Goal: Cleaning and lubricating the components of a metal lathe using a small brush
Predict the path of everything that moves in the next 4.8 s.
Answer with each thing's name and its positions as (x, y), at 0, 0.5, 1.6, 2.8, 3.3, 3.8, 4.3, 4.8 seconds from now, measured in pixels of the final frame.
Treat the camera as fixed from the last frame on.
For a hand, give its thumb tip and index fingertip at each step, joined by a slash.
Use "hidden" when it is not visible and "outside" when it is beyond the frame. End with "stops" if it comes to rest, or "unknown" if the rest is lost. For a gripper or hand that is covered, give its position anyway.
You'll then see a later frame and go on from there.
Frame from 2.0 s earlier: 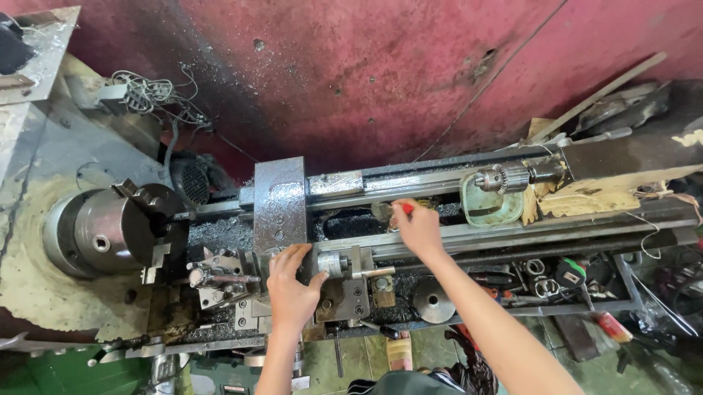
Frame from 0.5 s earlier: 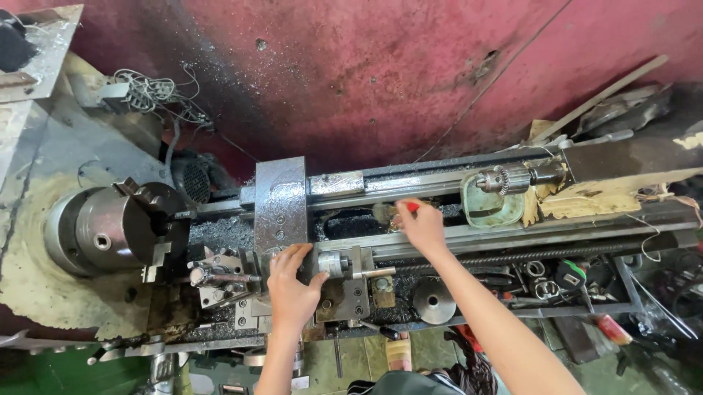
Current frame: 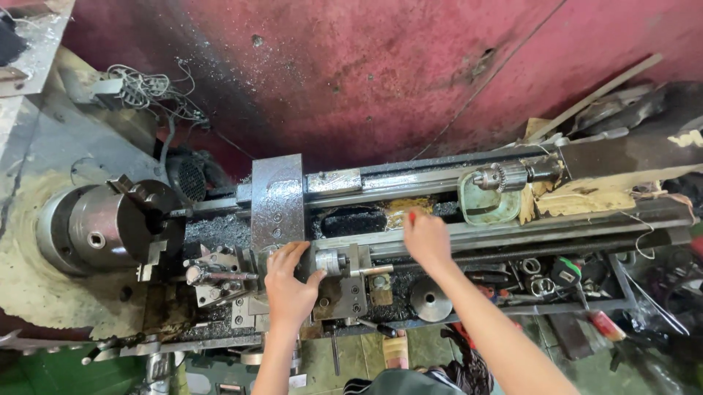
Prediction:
small red-handled brush: (409, 216) (430, 210) (410, 213) (395, 209) (419, 213) (405, 210) (398, 216) (429, 217)
right hand: (408, 215)/(405, 218) (429, 210)/(427, 209) (410, 219)/(410, 211) (389, 212)/(385, 210) (414, 216)/(414, 210) (396, 215)/(394, 211) (395, 220)/(394, 214) (425, 222)/(425, 216)

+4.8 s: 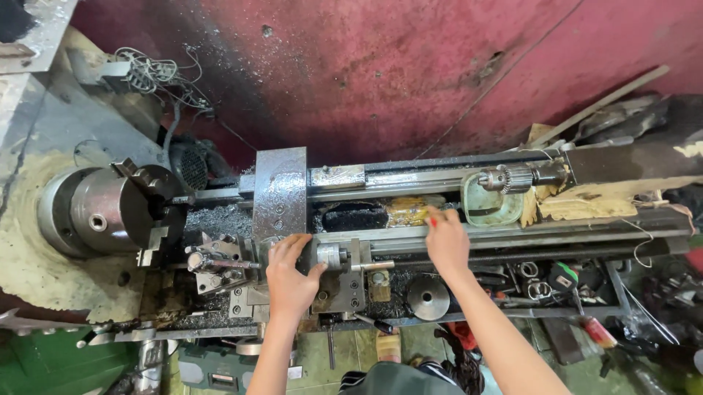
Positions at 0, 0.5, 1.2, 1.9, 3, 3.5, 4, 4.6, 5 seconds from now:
small red-handled brush: (432, 215) (390, 216) (422, 215) (440, 214) (406, 216) (432, 215) (391, 217) (437, 214) (395, 215)
right hand: (428, 220)/(428, 214) (389, 226)/(387, 219) (419, 220)/(417, 214) (434, 221)/(437, 209) (407, 223)/(404, 213) (429, 221)/(426, 211) (391, 227)/(386, 218) (433, 222)/(435, 211) (394, 223)/(388, 213)

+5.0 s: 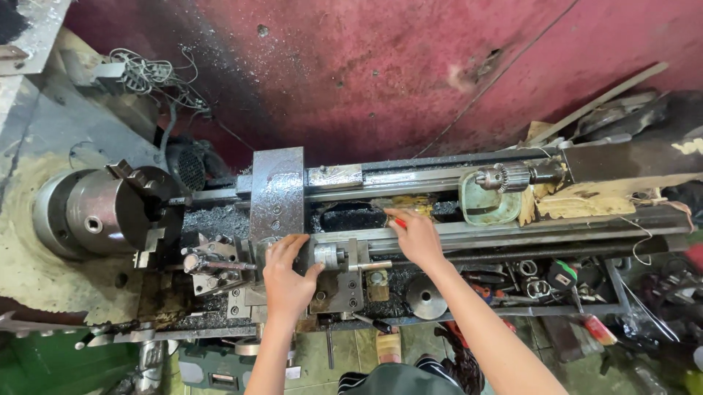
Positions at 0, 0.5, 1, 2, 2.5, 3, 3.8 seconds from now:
small red-handled brush: (391, 214) (432, 212) (393, 216) (405, 214) (403, 217) (440, 210) (425, 211)
right hand: (391, 223)/(385, 212) (429, 220)/(428, 209) (393, 226)/(388, 218) (400, 224)/(399, 216) (398, 226)/(395, 217) (435, 216)/(438, 206) (422, 216)/(417, 205)

